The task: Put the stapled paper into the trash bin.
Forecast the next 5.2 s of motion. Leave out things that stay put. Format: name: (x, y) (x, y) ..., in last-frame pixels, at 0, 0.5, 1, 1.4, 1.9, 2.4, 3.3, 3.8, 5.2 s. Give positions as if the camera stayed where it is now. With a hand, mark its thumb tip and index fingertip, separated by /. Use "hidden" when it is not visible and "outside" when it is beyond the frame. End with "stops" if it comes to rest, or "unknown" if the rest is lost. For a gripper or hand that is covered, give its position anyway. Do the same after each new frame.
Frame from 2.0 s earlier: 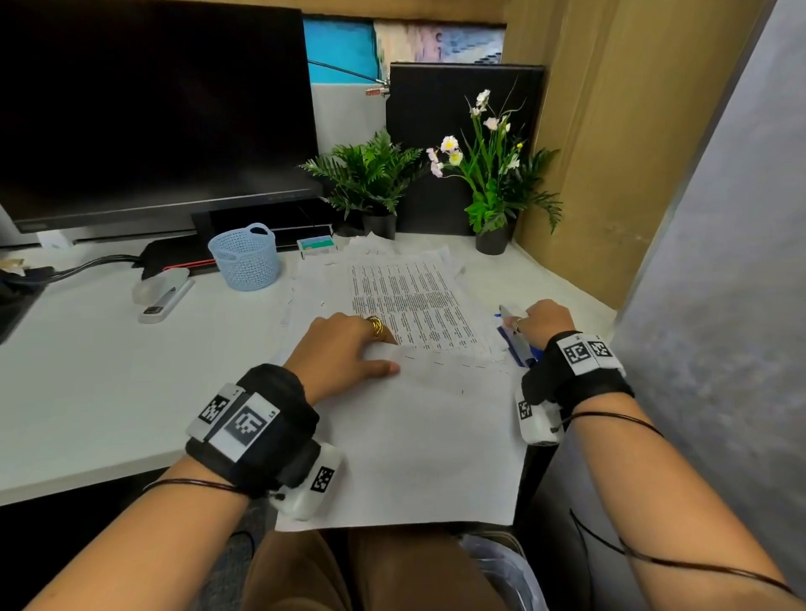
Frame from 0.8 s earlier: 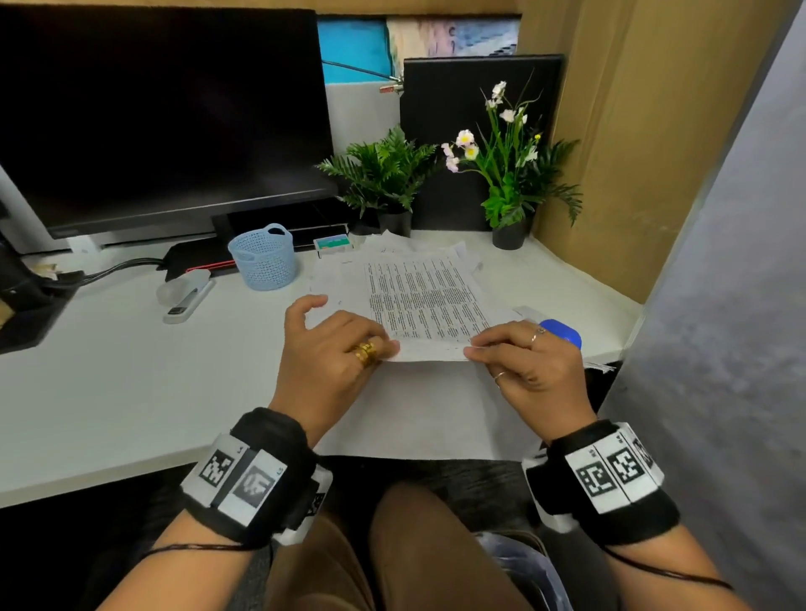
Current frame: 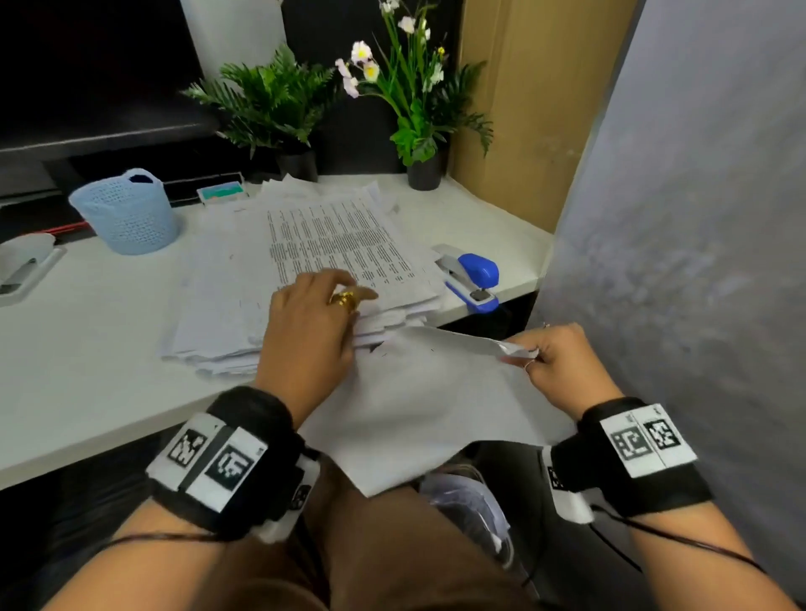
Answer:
blank white stapled sheets: (428, 403) (473, 474) (448, 498) (441, 484) hidden hidden hidden hidden hidden
sheets printed with a table: (334, 246) (334, 246) (334, 246) (334, 246) (334, 246) (334, 246) (321, 239) (311, 252) (323, 368)
left hand: (350, 318)/(365, 300) (434, 302)/(419, 295) (425, 307)/(420, 301) (432, 313)/(422, 296) (358, 317)/(340, 282) (345, 321)/(346, 279) (330, 333)/(338, 310) (316, 309)/(308, 318) (262, 233)/(240, 213)
right hand: (514, 358)/(492, 358) (510, 420)/(491, 419) (469, 477)/(466, 469) (432, 431)/(440, 413) (413, 262)/(416, 291) (378, 281)/(425, 270) (421, 278)/(421, 262) (378, 282)/(395, 261) (456, 278)/(489, 264)

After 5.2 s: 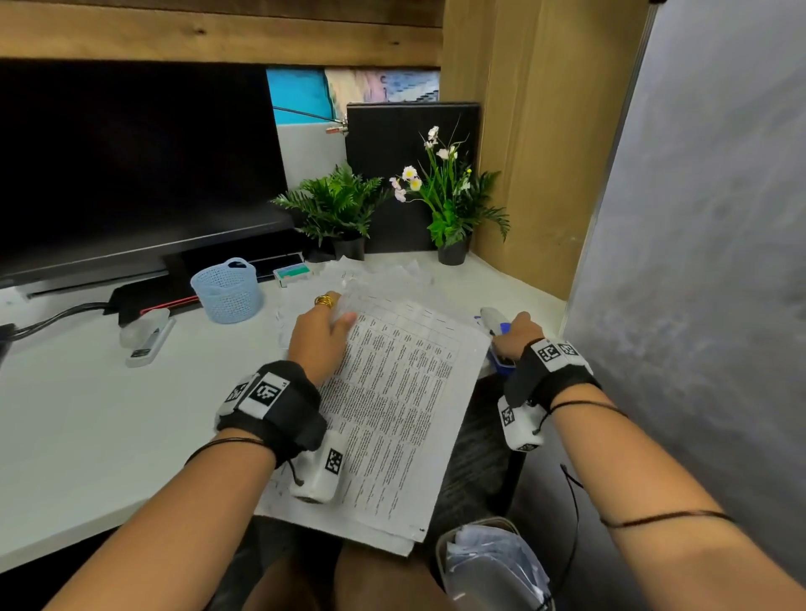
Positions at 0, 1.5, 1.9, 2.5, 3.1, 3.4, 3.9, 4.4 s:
blue and grey stapler: (497, 338) (468, 364) (447, 362) (420, 302) (383, 317) (372, 320) (350, 321) (306, 333)
sheets printed with a table: (384, 416) (372, 404) (383, 436) (353, 428) (331, 423) (312, 419) (295, 432) (255, 454)
left hand: (353, 311)/(332, 295) (306, 314)/(288, 299) (405, 326)/(389, 297) (359, 328)/(327, 349) (330, 325)/(294, 346) (318, 332)/(280, 353) (282, 338)/(249, 361) (247, 354)/(234, 368)
right hand: (491, 340)/(516, 329) (446, 365)/(450, 343) (423, 372)/(422, 347) (403, 269)/(415, 269) (393, 268)/(375, 289) (373, 270)/(364, 295) (350, 275)/(338, 293) (297, 280)/(292, 311)

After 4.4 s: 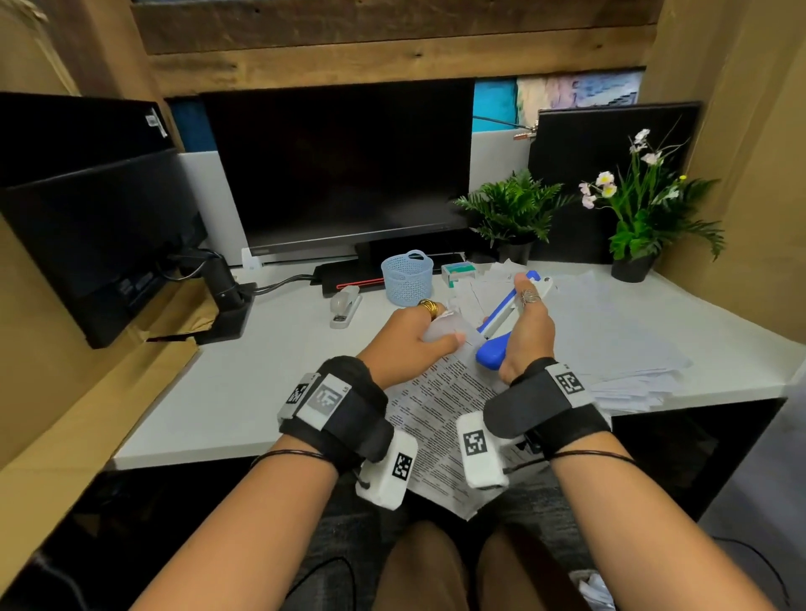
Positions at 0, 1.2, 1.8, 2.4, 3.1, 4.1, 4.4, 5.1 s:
blue and grey stapler: (506, 321) (395, 362) (400, 363) stops
sheets printed with a table: (437, 422) (365, 495) (429, 428) (570, 423) (652, 474) (640, 574) (630, 592) (649, 558)
left hand: (462, 329)/(447, 340) (341, 396)/(309, 401) (412, 358)/(397, 379) (542, 414)/(538, 405) (627, 442)/(638, 435) (621, 400)/(616, 381) (621, 401)/(616, 382) (611, 404)/(593, 360)
right hand: (506, 271)/(491, 299) (394, 337)/(408, 337) (459, 382)/(450, 371) (618, 432)/(583, 414) (693, 464)/(655, 437) (713, 559)/(704, 556) (680, 582)/(673, 578) (681, 413)/(679, 401)

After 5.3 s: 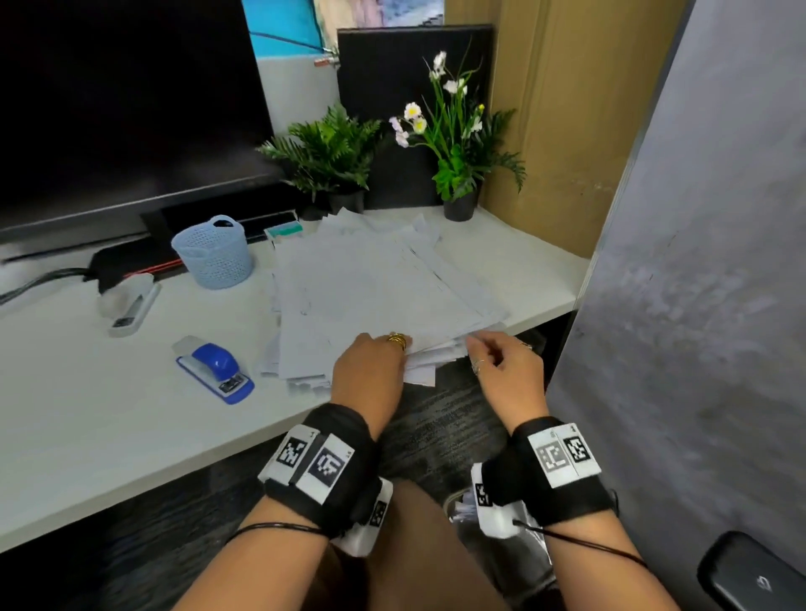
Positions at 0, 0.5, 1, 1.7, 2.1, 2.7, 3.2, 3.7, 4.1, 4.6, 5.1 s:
blue and grey stapler: (214, 369) (214, 369) (214, 369) (214, 369) (214, 369) (214, 369) (199, 372) (229, 296) (279, 303) (237, 326) (225, 335)
blank white stapled sheets: (371, 287) (369, 288) (367, 302) (366, 306) (343, 289) (70, 503) (69, 536) (93, 511) (121, 489) (84, 494) (86, 505)
left hand: (394, 352)/(408, 332) (376, 347)/(380, 364) (413, 361)/(389, 358) (417, 361)/(412, 365) (343, 255)/(336, 175) (133, 372)/(139, 368) (152, 416)/(141, 406) (176, 378)/(175, 378) (211, 360)/(209, 355) (183, 364)/(171, 363) (187, 375)/(184, 370)
right hand: (471, 337)/(472, 333) (451, 325)/(458, 320) (452, 328)/(461, 359) (464, 316)/(467, 308) (449, 275)/(440, 260) (263, 340)/(246, 345) (191, 362)/(215, 344) (212, 285)/(219, 279) (268, 261)/(275, 255) (226, 275)/(207, 296) (192, 280)/(194, 298)

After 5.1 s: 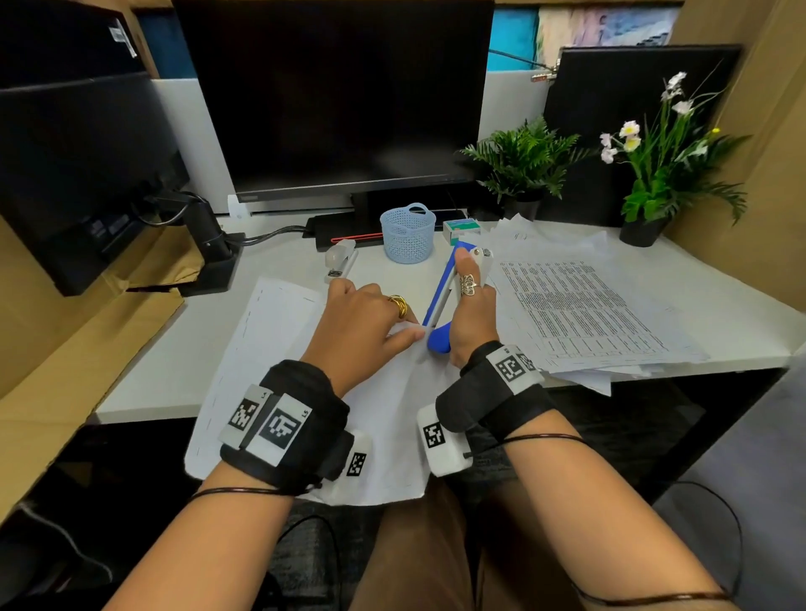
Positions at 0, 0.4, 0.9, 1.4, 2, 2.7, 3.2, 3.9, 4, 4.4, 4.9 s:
blue and grey stapler: (450, 297) (460, 290) (451, 292) (427, 298) (411, 321) stops
blank white stapled sheets: (327, 397) (359, 396) (350, 399) (332, 408) (344, 393) (420, 374) (552, 422) (647, 549) (632, 555) (610, 557) (597, 552)
left hand: (429, 320)/(414, 317) (426, 304)/(409, 303) (426, 308)/(408, 306) (390, 323)/(379, 324) (361, 318)/(355, 320) (418, 330)/(416, 333) (544, 363)/(546, 363) (634, 343)/(620, 347) (633, 337)/(619, 349) (629, 358)/(617, 342) (632, 361)/(619, 346)
right hand: (451, 247)/(440, 262) (464, 228)/(440, 255) (466, 252)/(451, 265) (405, 275)/(424, 282) (386, 336)/(385, 302) (492, 335)/(471, 330) (609, 404)/(604, 408) (690, 497)/(661, 495) (674, 503)/(646, 499) (642, 525)/(627, 522) (614, 518)/(627, 513)

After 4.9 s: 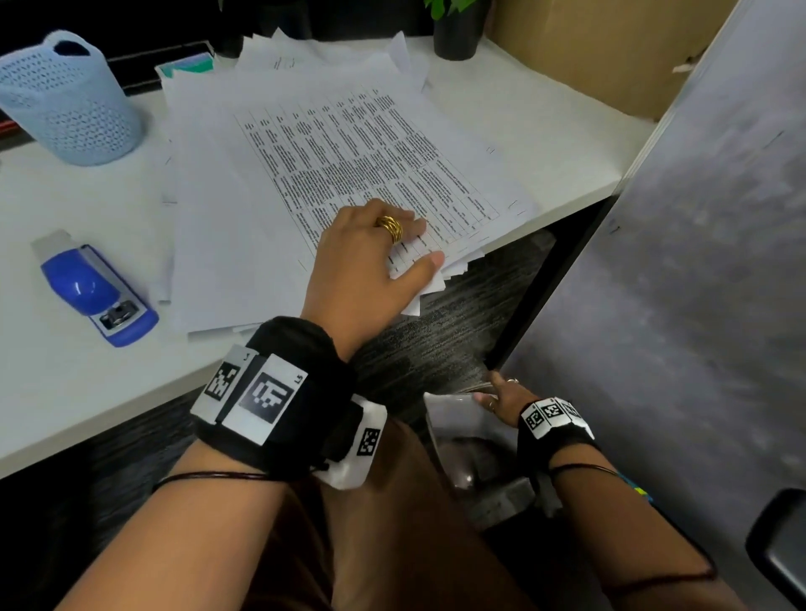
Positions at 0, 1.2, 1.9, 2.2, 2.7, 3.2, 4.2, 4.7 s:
blue and grey stapler: (94, 289) (94, 289) (94, 289) (94, 289) (94, 289) (51, 281) (130, 243) (111, 254)
blank white stapled sheets: (466, 426) (494, 431) hidden hidden hidden hidden hidden hidden
sheets printed with text and tables: (340, 176) (340, 176) (326, 161) (155, 209) outside outside outside outside
left hand: (439, 251)/(426, 228) (426, 304)/(427, 226) (337, 277)/(318, 206) unknown
right hand: (475, 394)/(487, 379) (517, 294)/(507, 296) (497, 197)/(497, 145) (360, 161)/outside outside (5, 298)/(47, 292) (17, 179)/(26, 207) outside

